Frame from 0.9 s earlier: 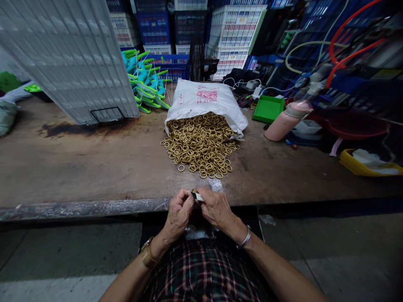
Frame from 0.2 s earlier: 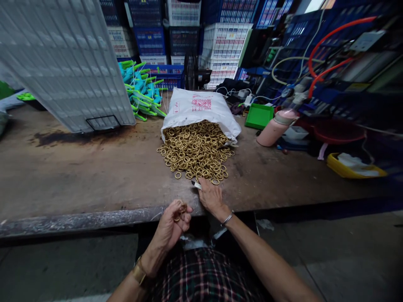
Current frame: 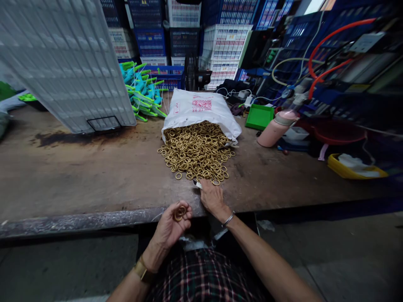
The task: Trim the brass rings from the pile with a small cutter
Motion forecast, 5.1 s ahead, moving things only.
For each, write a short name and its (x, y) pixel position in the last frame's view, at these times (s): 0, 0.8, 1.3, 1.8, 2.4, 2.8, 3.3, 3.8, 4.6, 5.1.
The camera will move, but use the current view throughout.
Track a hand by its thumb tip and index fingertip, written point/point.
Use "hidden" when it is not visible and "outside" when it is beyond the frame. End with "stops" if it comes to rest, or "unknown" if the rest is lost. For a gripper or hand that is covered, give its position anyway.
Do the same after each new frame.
small cutter with white taped handle: (198, 185) (207, 189) (206, 192) (205, 192) (198, 203) (195, 205) (194, 206) (193, 206) (187, 177) (189, 183)
handful of brass rings: (180, 213) hidden hidden hidden hidden hidden hidden hidden (171, 218) (176, 207)
brass ring: hidden (195, 196) (194, 198) (194, 203) (192, 202) (189, 203) (188, 203) (187, 204) hidden hidden
left hand: (182, 203)/(185, 205) (192, 195)/(191, 201) (194, 197)/(191, 202) (196, 203)/(197, 204) (192, 200)/(190, 202) (190, 202)/(188, 203) (189, 203)/(188, 206) (187, 204)/(186, 207) (172, 203)/(174, 206) (180, 191)/(180, 196)
right hand: (204, 188)/(200, 186) (198, 193)/(200, 196) (196, 194)/(193, 193) (194, 195)/(197, 202) (199, 205)/(195, 206) (202, 208)/(194, 204) (202, 209)/(195, 207) (201, 209)/(194, 208) (191, 179)/(189, 176) (195, 188)/(188, 182)

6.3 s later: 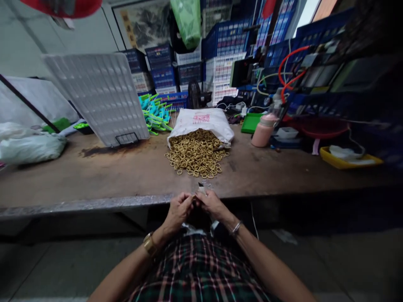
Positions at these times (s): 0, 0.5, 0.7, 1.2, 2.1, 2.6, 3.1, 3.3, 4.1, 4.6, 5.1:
small cutter with white taped handle: (202, 190) (201, 195) (204, 199) (198, 204) (196, 177) (202, 176) (200, 182) (199, 182) (195, 192) (194, 191) (196, 177)
brass ring: hidden hidden hidden hidden hidden (198, 175) (191, 185) (191, 186) (188, 187) (185, 188) hidden
left hand: (195, 196)/(195, 203) (193, 201)/(194, 209) (192, 199)/(193, 206) (192, 195)/(192, 203) (180, 186)/(183, 189) (184, 180)/(184, 184) (190, 182)/(191, 188) (192, 185)/(191, 192) (186, 185)/(186, 192) (186, 187)/(185, 195) (180, 187)/(181, 189)
right hand: (195, 193)/(197, 198) (195, 196)/(196, 202) (200, 200)/(198, 204) (201, 205)/(197, 204) (198, 178)/(197, 177) (197, 174)/(197, 179) (193, 182)/(196, 189) (193, 183)/(196, 189) (197, 195)/(191, 193) (197, 193)/(194, 192) (197, 178)/(198, 177)

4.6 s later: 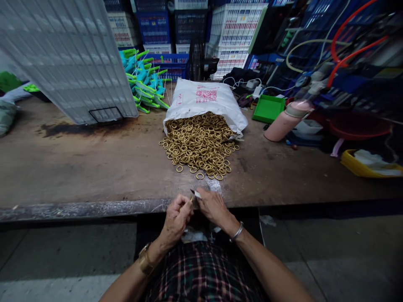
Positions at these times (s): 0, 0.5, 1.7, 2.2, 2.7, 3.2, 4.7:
small cutter with white taped handle: (197, 195) (199, 176) (198, 188) (200, 193) (192, 200) (194, 171) (197, 192)
handful of brass rings: hidden (178, 214) hidden hidden hidden (173, 214) (175, 202)
brass ring: (200, 175) hidden (190, 196) (189, 197) (185, 197) hidden hidden
left hand: (192, 201)/(190, 209) (183, 198)/(184, 199) (189, 195)/(190, 201) (187, 197)/(187, 201) (185, 198)/(184, 203) (177, 197)/(179, 204) (188, 194)/(186, 200)
right hand: (201, 198)/(197, 196) (201, 177)/(201, 175) (190, 190)/(192, 196) (194, 193)/(195, 199) (197, 205)/(190, 200) (196, 174)/(195, 171) (190, 191)/(187, 189)

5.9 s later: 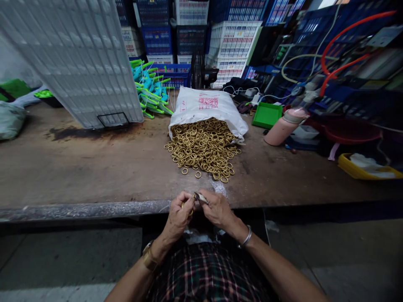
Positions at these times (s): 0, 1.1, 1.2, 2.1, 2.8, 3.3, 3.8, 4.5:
small cutter with white taped handle: (202, 198) (200, 175) (199, 173) (204, 184) (206, 193) (210, 190) (212, 190) (206, 203)
handful of brass rings: hidden (181, 212) (181, 211) (184, 204) (190, 202) (191, 210) (194, 211) (198, 219)
brass ring: (198, 174) hidden hidden (199, 185) (203, 195) stops
left hand: (194, 198)/(193, 206) (185, 195)/(186, 202) (185, 196)/(186, 202) (189, 189)/(188, 193) (204, 195)/(201, 198) (201, 196)/(198, 203) stops
right hand: (203, 200)/(198, 201) (201, 177)/(201, 175) (199, 176)/(200, 173) (199, 185)/(197, 187) (204, 196)/(201, 193) (202, 195)/(200, 195) (204, 192)/(203, 198) (212, 208)/(205, 207)

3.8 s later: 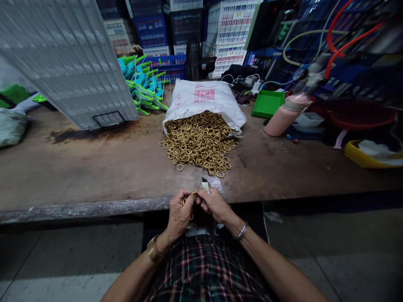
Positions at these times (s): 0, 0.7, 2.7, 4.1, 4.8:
small cutter with white taped handle: (205, 186) (201, 198) (228, 177) (212, 199) (203, 203)
handful of brass rings: (186, 207) (190, 216) hidden hidden hidden
right hand: (196, 188)/(197, 195) (206, 204)/(199, 203) (222, 177)/(222, 178) (207, 198)/(206, 203) (209, 205)/(203, 203)

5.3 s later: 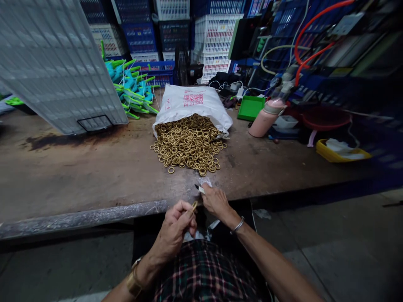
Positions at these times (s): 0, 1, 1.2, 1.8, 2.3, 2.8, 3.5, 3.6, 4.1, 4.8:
small cutter with white taped handle: (201, 190) (199, 170) (201, 177) (197, 188) (194, 190) (190, 200) (180, 176) (176, 171) (173, 170) (187, 193)
brass ring: (195, 206) hidden hidden hidden hidden hidden hidden hidden (163, 212) hidden
brass ring: hidden (193, 171) (191, 180) (188, 199) (187, 198) (183, 197) (172, 205) (170, 204) (162, 208) hidden
brass ring: (171, 169) (171, 169) (171, 169) (171, 169) (171, 169) (171, 169) (171, 169) (171, 169) (174, 180) (179, 198)
left hand: (192, 208)/(191, 214) (183, 196)/(183, 201) (183, 192)/(183, 190) (186, 197)/(189, 197) (187, 197)/(187, 202) (182, 196)/(182, 201) (173, 200)/(177, 207) (169, 199)/(173, 206) (166, 198)/(165, 202) (177, 195)/(177, 202)
right hand: (204, 193)/(201, 192) (197, 171)/(197, 175) (191, 179)/(196, 185) (189, 191)/(191, 201) (187, 192)/(190, 201) (193, 202)/(188, 202) (182, 178)/(181, 176) (176, 173)/(178, 171) (177, 174)/(177, 170) (180, 193)/(182, 197)

